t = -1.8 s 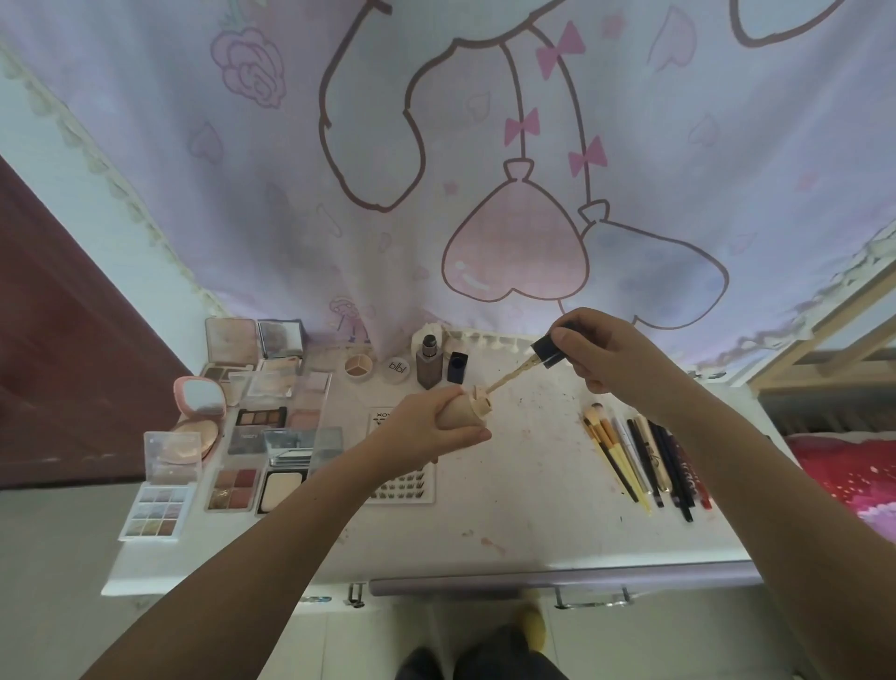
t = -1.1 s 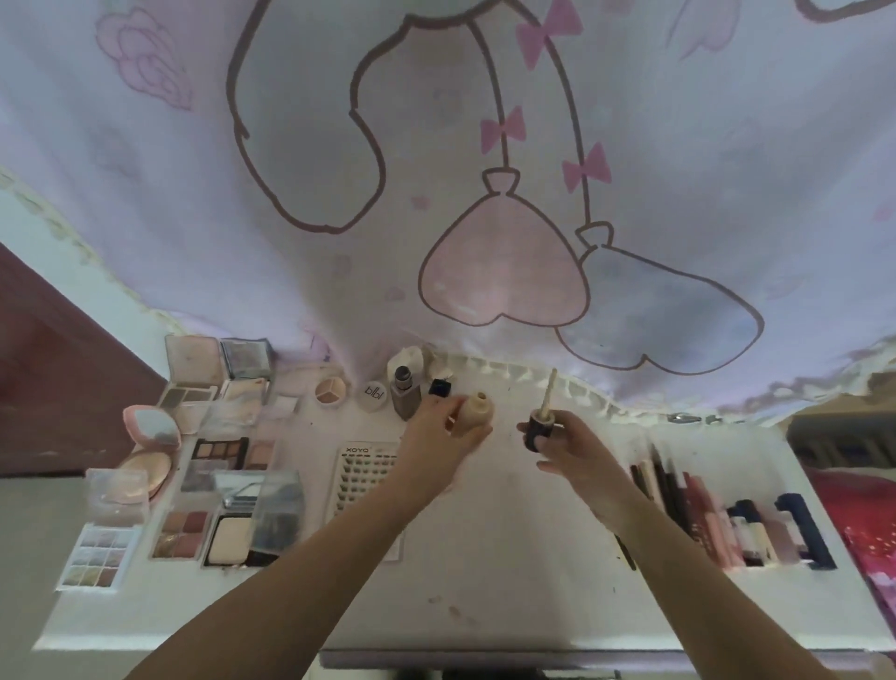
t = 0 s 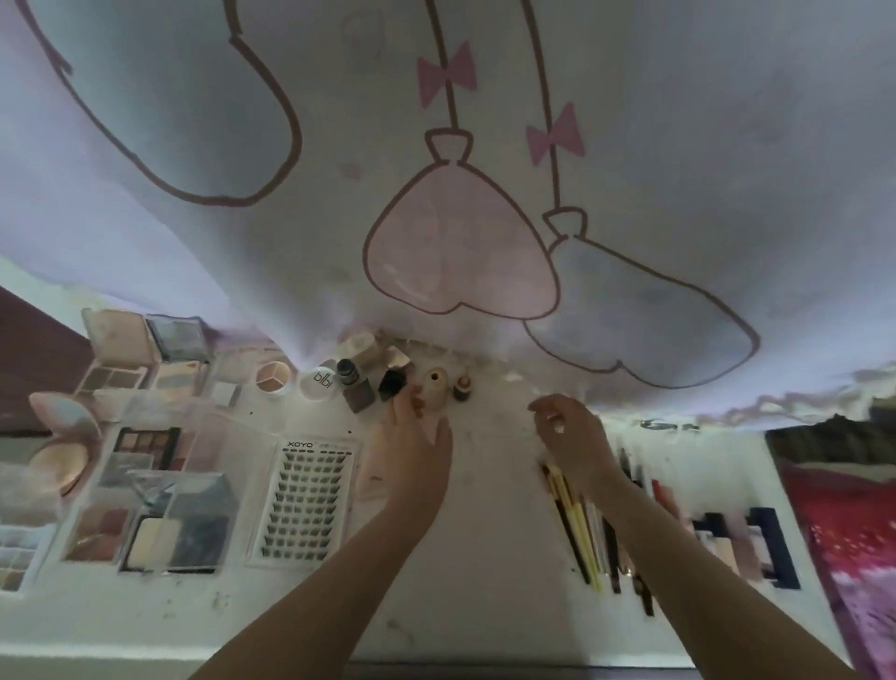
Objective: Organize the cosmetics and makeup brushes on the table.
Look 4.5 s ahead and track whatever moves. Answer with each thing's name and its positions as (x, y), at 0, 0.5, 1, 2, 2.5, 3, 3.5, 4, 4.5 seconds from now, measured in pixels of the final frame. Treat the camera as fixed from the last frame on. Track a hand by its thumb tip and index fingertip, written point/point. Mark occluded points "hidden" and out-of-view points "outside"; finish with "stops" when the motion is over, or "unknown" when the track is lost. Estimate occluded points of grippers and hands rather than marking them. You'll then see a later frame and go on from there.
black-handled makeup brush: (566, 524) (564, 527) (479, 537) (377, 539) stops
yellow brush with pale bristles: (575, 522) (574, 507) (539, 500) (420, 559) stops
yellow brush with dark bristles: (588, 522) (588, 522) (588, 522) (584, 527) (564, 526) (450, 548) (445, 565) stops
slim silver mascara tube: (599, 547) (599, 547) (599, 547) (599, 547) (599, 547) (599, 547) (599, 547) (585, 500) (543, 520)
silver cap with thin mascara wand: hidden hidden hidden hidden hidden (591, 490) (595, 500) (587, 472) (574, 500)
left hand: (442, 410)/(418, 387) (557, 485)/(545, 487) (485, 500)/(478, 498) (527, 481)/(509, 478) (558, 450)/(543, 464) (456, 470)/(444, 488) (569, 493)/(554, 495) (587, 493)/(569, 497) (534, 504)/(527, 514)
right hand: (543, 417)/(530, 408) (574, 495)/(572, 491) (529, 495)/(541, 503) (579, 474)/(577, 477) (571, 482)/(565, 489) (457, 509)/(461, 511) (600, 463)/(601, 465) (573, 449)/(599, 466) (545, 481)/(564, 507)

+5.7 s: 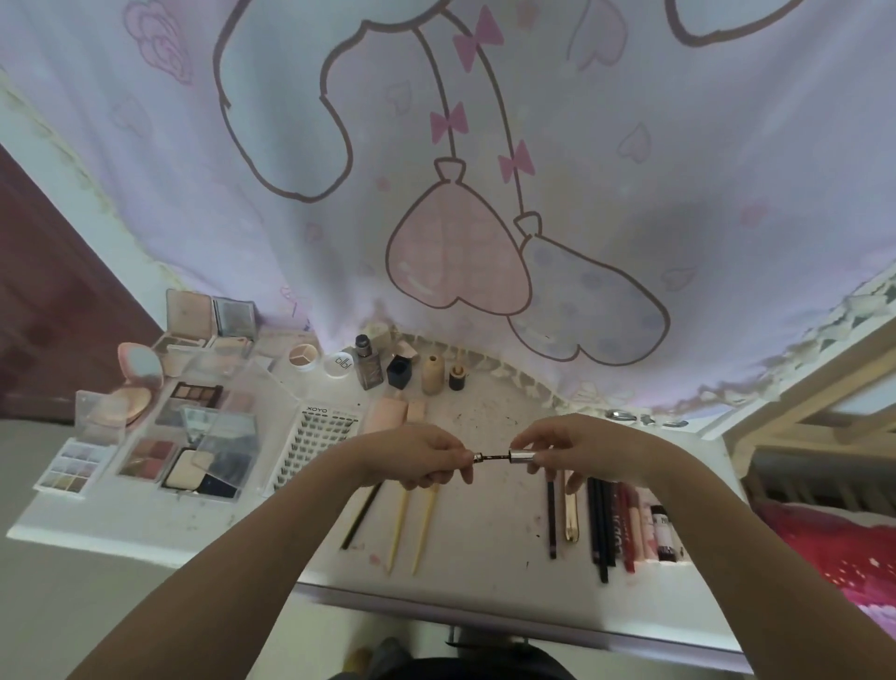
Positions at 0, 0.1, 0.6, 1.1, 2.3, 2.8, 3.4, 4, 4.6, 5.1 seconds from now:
slim silver mascara tube: (469, 458) (456, 460) (443, 418) (455, 400) stops
silver cap with thin mascara wand: (519, 457) (520, 458) (522, 399) (476, 387) stops
black eyeliner pen: (552, 515) (552, 515) (552, 515) (552, 515) (552, 515) (549, 514) (501, 468) (442, 485) hidden hidden
black eyeliner cap: hidden hidden hidden hidden (552, 462) (540, 454) (524, 443) (525, 411) (470, 475) (463, 479)
left hand: (478, 454)/(471, 481) (463, 455)/(456, 482) (445, 410)/(451, 407) (459, 398)/(457, 394) (453, 418)/(451, 414) (549, 477)/(537, 480) (507, 456)/(504, 482) (448, 470)/(451, 494) (431, 483)/(442, 450) (488, 466)/(478, 466)
right hand: (530, 456)/(514, 454) (539, 459)/(525, 470) (515, 421)/(509, 417) (476, 400)/(472, 398) (555, 436)/(554, 447) (547, 448)/(555, 464) (521, 419)/(523, 441) (539, 408)/(539, 415) (471, 476)/(479, 490) (523, 439)/(534, 456)

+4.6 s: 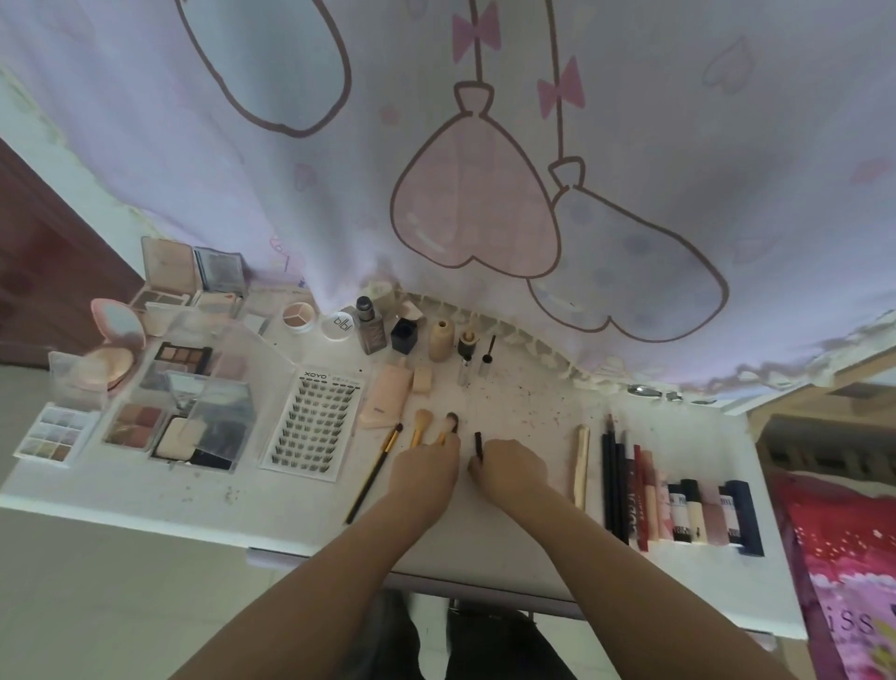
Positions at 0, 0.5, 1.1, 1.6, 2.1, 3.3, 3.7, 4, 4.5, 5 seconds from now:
gold mascara tube: (580, 480) (580, 480) (553, 460) (525, 459) (518, 453) (509, 456) (481, 438) (470, 436) (486, 448) (475, 450)
gold mascara cap with wand: (582, 440) (578, 440) (572, 439) (553, 445) (556, 454) (562, 467) (573, 458) (589, 450) (518, 459) (505, 443)
left hand: (439, 456)/(450, 422) (501, 443)/(489, 441) (553, 457)/(536, 461) (522, 460)/(517, 471) (512, 454)/(504, 450) (501, 455)/(507, 455) (468, 441)/(469, 447) (470, 440)/(459, 452) (494, 449)/(477, 432) (484, 433)/(471, 430)
right hand: (481, 450)/(488, 463) (538, 414)/(548, 430) (559, 414)/(573, 439) (535, 421)/(533, 441) (532, 413)/(548, 457) (543, 444)/(544, 448) (569, 437)/(570, 437) (584, 444)/(572, 441) (504, 459)/(514, 462) (501, 444)/(514, 444)

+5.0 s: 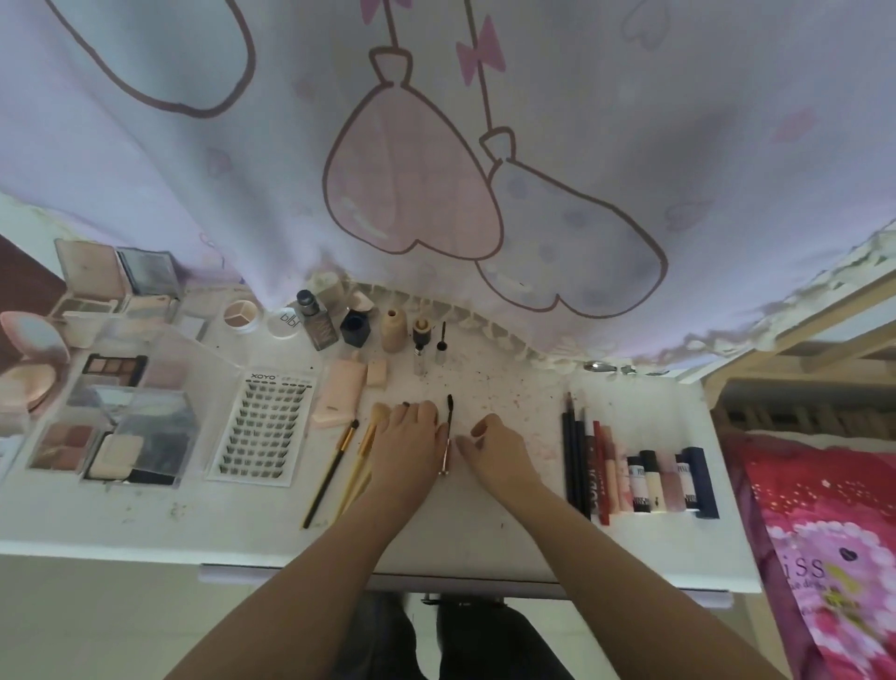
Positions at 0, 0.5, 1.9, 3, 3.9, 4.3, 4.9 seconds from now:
slim black makeup pen: (567, 460) (563, 458) (461, 456) (468, 452) stops
slim black pen cap: hidden hidden (507, 433) hidden (468, 434) stops
long black eyebrow pencil: (574, 457) (574, 457) (574, 457) (573, 461) (492, 514) (483, 460) (466, 460)
clear pencil cap: hidden hidden hidden hidden (584, 367) (517, 445) (503, 445)
left hand: (443, 422)/(430, 420) (574, 441)/(553, 433) (476, 430)/(467, 443) (522, 432)/(516, 430) (511, 472)/(500, 496) (493, 422)/(475, 433) (474, 409)/(464, 411)
right hand: (461, 432)/(475, 431) (576, 411)/(575, 425) (520, 431)/(510, 429) (564, 380)/(575, 392) (585, 359)/(575, 367) (516, 438)/(521, 437) (503, 417)/(512, 431)

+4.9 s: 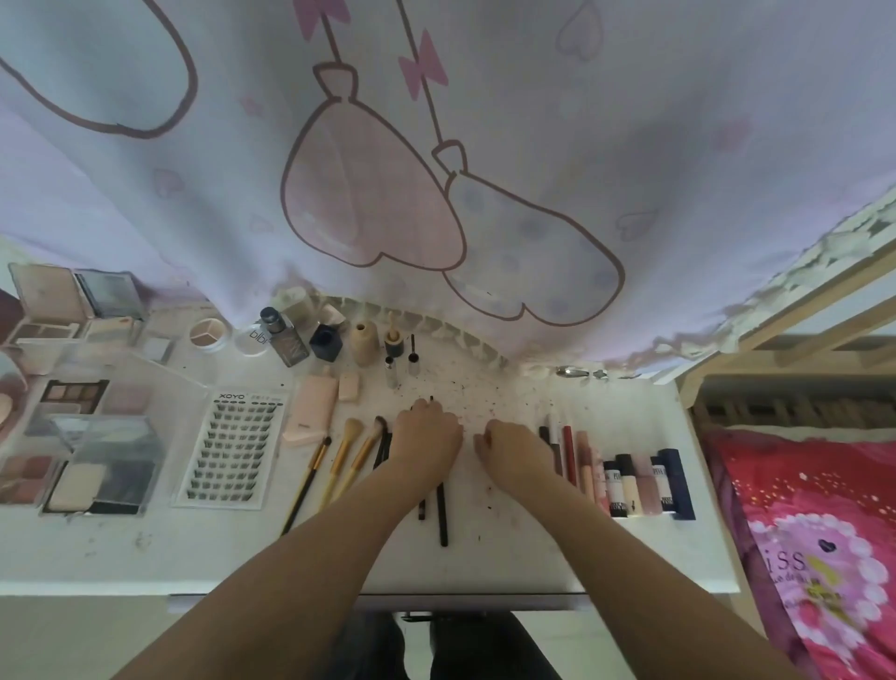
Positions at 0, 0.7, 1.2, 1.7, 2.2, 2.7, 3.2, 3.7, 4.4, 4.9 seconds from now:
black brow pen: (545, 442) (555, 457) (482, 517) (478, 461) (459, 458) stops
black brow pen cap: hidden (539, 420) (552, 403) (515, 454) (471, 477) stops
maroon mascara tube: (557, 460) (557, 460) (557, 460) (557, 460) (557, 460) (557, 460) (531, 459) (499, 470) (498, 472) (508, 467)
silver cap with reddish wand: (553, 429) (553, 429) (553, 429) (553, 429) (553, 429) (544, 428) (534, 426) (515, 433) (522, 432) (527, 441)
left hand: (448, 420)/(439, 422) (534, 451)/(519, 452) (487, 484)/(474, 501) (468, 445)/(456, 449) (448, 442)/(439, 443) (559, 452)/(538, 444) (531, 448)/(515, 458) (497, 453)/(489, 465) (494, 457)/(485, 460) (501, 455)/(494, 455)
right hand: (478, 427)/(488, 440) (523, 420)/(545, 441) (546, 392)/(542, 406) (521, 449)/(522, 449) (469, 442)/(486, 448) (549, 407)/(565, 413) (516, 403)/(537, 425) (509, 411)/(528, 443) (525, 435)/(521, 438) (524, 428)/(534, 453)

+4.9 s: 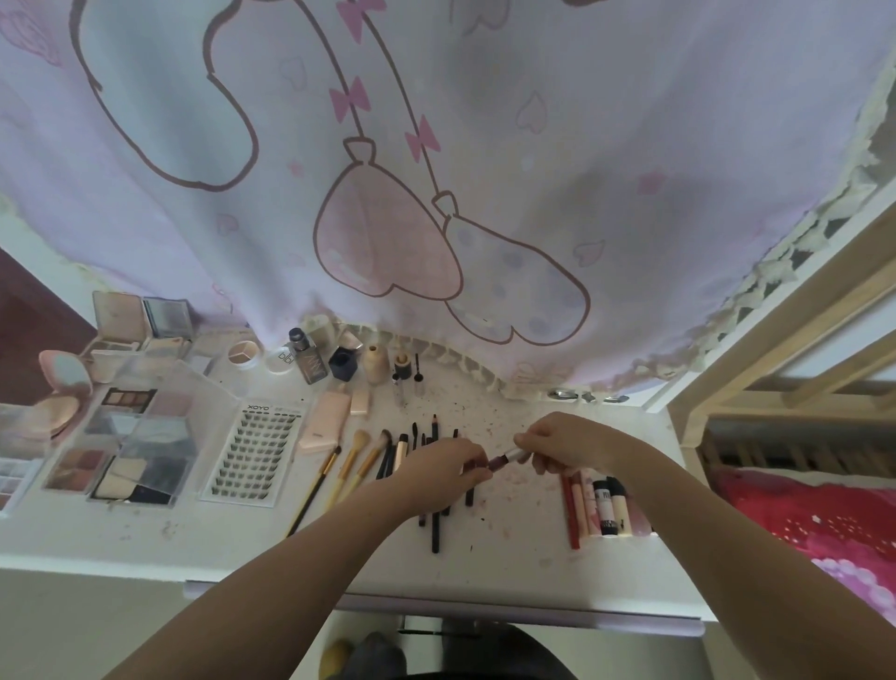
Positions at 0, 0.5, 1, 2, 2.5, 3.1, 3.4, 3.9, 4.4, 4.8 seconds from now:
maroon mascara tube: (491, 465) (477, 451) (489, 476) (482, 462) stops
silver cap with reddish wand: (518, 454) (582, 442) (518, 472) (497, 451) stops
red makeup pen: (570, 509) (570, 509) (570, 509) (574, 488) (544, 444) (466, 528) (484, 518) (510, 469) (512, 450) (512, 450)
red pen cap: hidden hidden hidden hidden hidden (592, 418) (539, 483) hidden hidden hidden
left hand: (491, 463)/(486, 466) (477, 450)/(473, 452) (495, 448)/(473, 444) (565, 475)/(539, 464) (535, 456)/(517, 458) (483, 501)/(481, 524) (498, 493)/(495, 508) (506, 464)/(495, 449) (532, 461)/(518, 472) (556, 477)/(532, 476)
right hand: (512, 438)/(521, 462) (599, 450)/(585, 443) (514, 476)/(524, 496) (545, 436)/(563, 437) (532, 416)/(553, 441) (590, 404)/(586, 424) (549, 487)/(541, 478) (524, 477)/(537, 473) (553, 431)/(565, 442) (549, 439)/(564, 455)

